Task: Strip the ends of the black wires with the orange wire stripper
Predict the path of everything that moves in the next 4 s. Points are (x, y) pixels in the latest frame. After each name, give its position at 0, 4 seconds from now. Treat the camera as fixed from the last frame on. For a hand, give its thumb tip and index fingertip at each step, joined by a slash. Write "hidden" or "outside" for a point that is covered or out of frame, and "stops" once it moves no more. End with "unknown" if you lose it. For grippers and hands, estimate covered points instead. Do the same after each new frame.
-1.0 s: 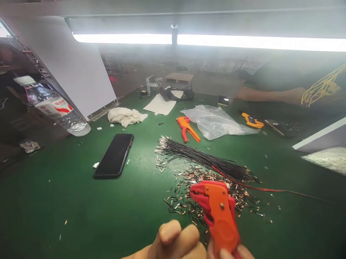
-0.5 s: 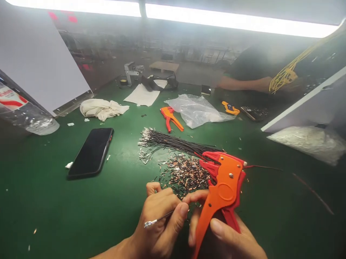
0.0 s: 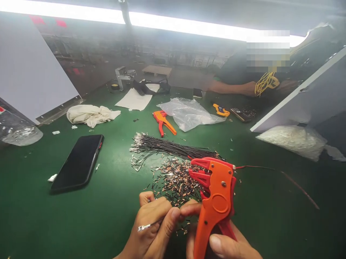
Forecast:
orange and red wire stripper: (217, 201) (203, 218)
black wire with silver terminal: (156, 222) (144, 187)
left hand: (174, 210)/(174, 233) (161, 180)/(157, 204)
right hand: (213, 240)/(185, 214) (183, 220)/(169, 247)

